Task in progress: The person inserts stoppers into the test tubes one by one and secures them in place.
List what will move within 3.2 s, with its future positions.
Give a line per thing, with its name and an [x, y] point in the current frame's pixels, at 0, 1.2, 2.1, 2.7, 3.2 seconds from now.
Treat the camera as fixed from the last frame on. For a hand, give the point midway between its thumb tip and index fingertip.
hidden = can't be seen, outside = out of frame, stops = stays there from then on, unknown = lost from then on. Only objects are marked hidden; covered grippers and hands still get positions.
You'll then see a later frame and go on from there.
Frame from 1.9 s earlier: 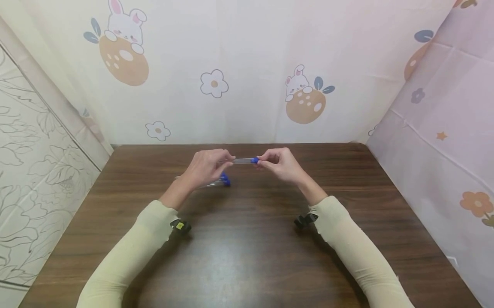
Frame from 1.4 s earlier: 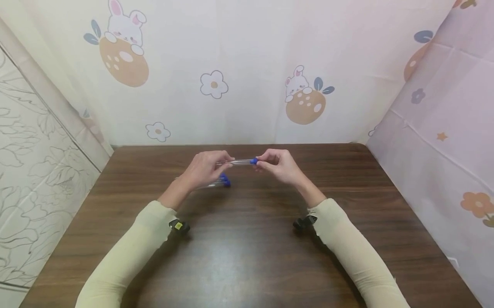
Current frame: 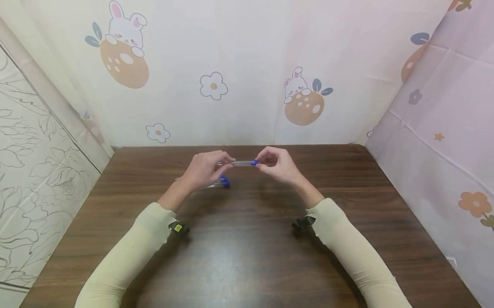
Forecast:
clear test tube: [233, 163] [224, 160] [201, 161] [196, 167] [195, 170]
blue stopper: [255, 163] [246, 159] [221, 157] [216, 165] [214, 167]
left hand: [240, 165] [230, 161] [206, 161] [205, 167] [202, 169]
right hand: [263, 164] [265, 159] [282, 158] [283, 161] [282, 165]

